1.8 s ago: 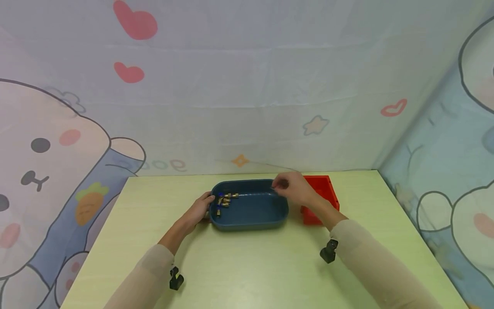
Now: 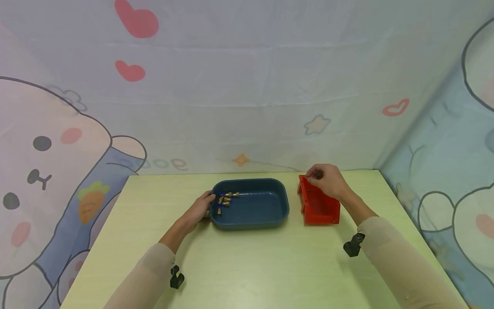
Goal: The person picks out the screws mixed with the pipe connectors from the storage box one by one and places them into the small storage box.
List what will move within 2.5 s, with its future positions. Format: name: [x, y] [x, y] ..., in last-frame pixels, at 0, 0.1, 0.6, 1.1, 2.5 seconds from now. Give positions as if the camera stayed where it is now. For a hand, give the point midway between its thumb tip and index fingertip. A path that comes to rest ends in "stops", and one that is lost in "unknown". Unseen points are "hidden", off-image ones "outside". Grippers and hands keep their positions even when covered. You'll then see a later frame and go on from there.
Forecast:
right hand: [302, 177] [303, 177] [305, 180] [305, 183] [280, 182]

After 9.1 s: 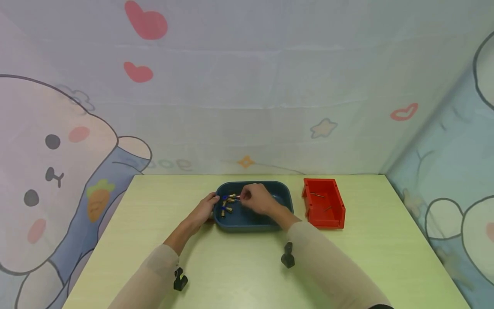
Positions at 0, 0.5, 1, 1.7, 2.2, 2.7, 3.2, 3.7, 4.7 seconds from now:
small silver screw: [239, 197] [247, 196] [254, 193] [273, 192] [282, 191] [294, 187] [306, 185] [310, 185] [316, 189]
right hand: [240, 197] [249, 194] [256, 193] [273, 191] [281, 190] [293, 187] [303, 184] [308, 184] [313, 188]

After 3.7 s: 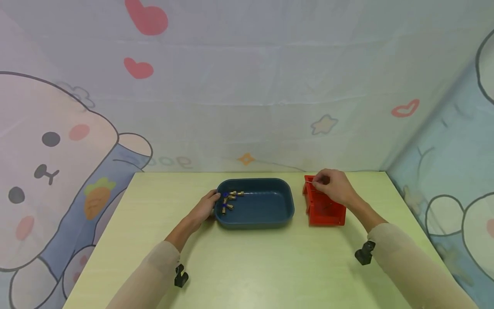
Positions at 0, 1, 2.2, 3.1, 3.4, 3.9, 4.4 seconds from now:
small silver screw: [310, 182] [316, 187] [316, 190] hidden hidden hidden [317, 191]
right hand: [309, 181] [313, 185] [312, 187] [296, 179] [285, 180] [272, 182] [265, 184]

